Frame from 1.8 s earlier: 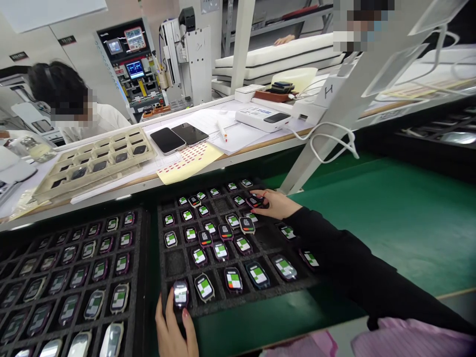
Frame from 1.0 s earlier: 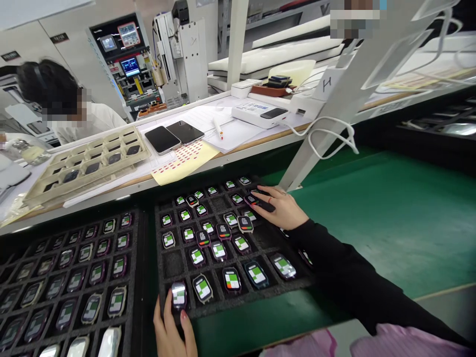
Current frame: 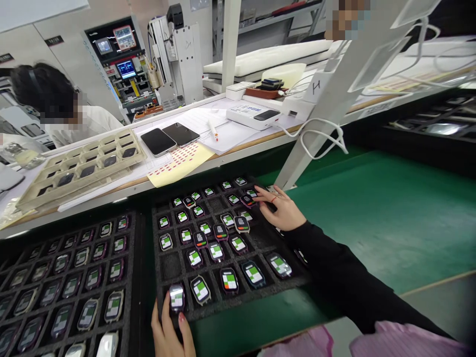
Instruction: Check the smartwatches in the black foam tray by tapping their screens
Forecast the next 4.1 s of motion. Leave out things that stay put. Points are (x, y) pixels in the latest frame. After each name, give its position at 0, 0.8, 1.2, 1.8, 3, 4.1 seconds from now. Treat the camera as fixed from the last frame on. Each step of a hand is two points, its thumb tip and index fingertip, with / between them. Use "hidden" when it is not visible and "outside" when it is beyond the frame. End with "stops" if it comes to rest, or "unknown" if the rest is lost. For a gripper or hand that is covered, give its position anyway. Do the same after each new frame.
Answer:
dark-cased smartwatch: (248, 200) (247, 200) (248, 201) (236, 196) (205, 198) (205, 198)
right hand: (262, 203)/(253, 186) (256, 205)/(251, 187) (243, 207)/(239, 192) (233, 202)/(230, 190) (217, 196)/(216, 192) (238, 232)/(230, 212)

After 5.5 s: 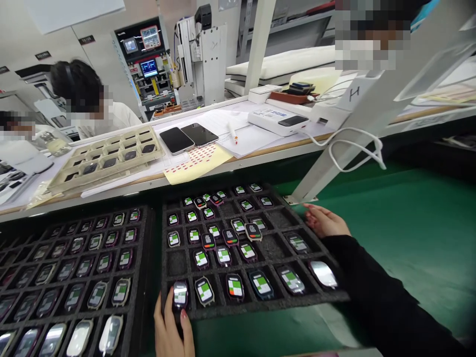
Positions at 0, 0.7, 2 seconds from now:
left hand: (177, 309)/(171, 290) (175, 309)/(160, 291) (176, 307)/(164, 290)
right hand: (305, 206)/(303, 207) (317, 208)/(315, 209) (316, 212)/(312, 204)

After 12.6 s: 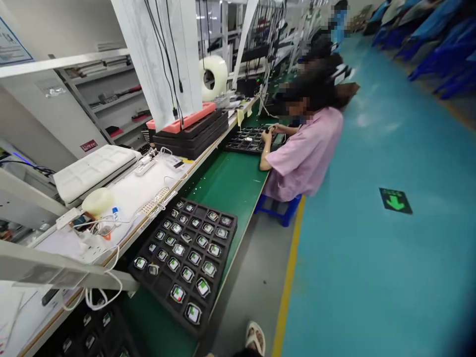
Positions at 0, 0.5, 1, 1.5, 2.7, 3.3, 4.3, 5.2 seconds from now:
black foam tray of smartwatches: (184, 258) (190, 253) (196, 245) stops
silver-cased smartwatch: (154, 269) (154, 269) (154, 269) (153, 271) (175, 258) (182, 247) (187, 249) (154, 271)
smartwatch with lit screen: (186, 238) (186, 238) (195, 245) (196, 249) hidden hidden hidden hidden

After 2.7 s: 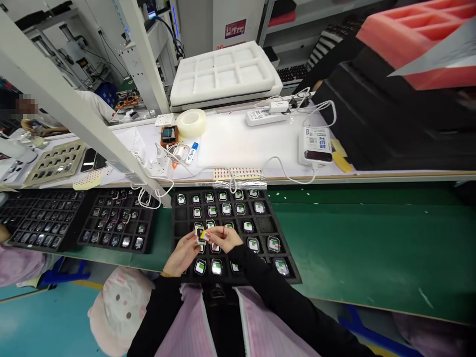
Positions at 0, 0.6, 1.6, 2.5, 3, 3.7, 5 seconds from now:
silver-cased smartwatch: (201, 235) (213, 238) (214, 251) (183, 214) (183, 210) stops
left hand: (199, 236)/(200, 231) (206, 238)/(211, 232) (209, 253)/(215, 240) (190, 214)/(183, 207) (184, 209)/(181, 206) (213, 230)/(212, 219) (172, 258)/(168, 251)
right hand: (206, 235)/(204, 234) (219, 235)/(214, 230) (221, 246)/(214, 248) (246, 242)/(240, 238) (252, 247)/(244, 244) (238, 233)/(235, 222) (230, 212)/(224, 203)

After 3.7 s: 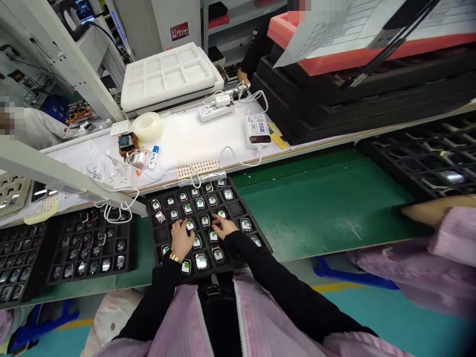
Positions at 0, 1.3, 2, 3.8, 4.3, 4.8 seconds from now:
left hand: (191, 230)/(189, 219) (157, 270)/(153, 264) (163, 217)/(152, 213) (158, 268)/(157, 262) (162, 267)/(159, 261) (163, 270)/(159, 261)
right hand: (214, 226)/(211, 216) (204, 208)/(197, 201) (209, 191)/(208, 187) (250, 239)/(249, 226) (224, 255)/(217, 244) (221, 269)/(213, 257)

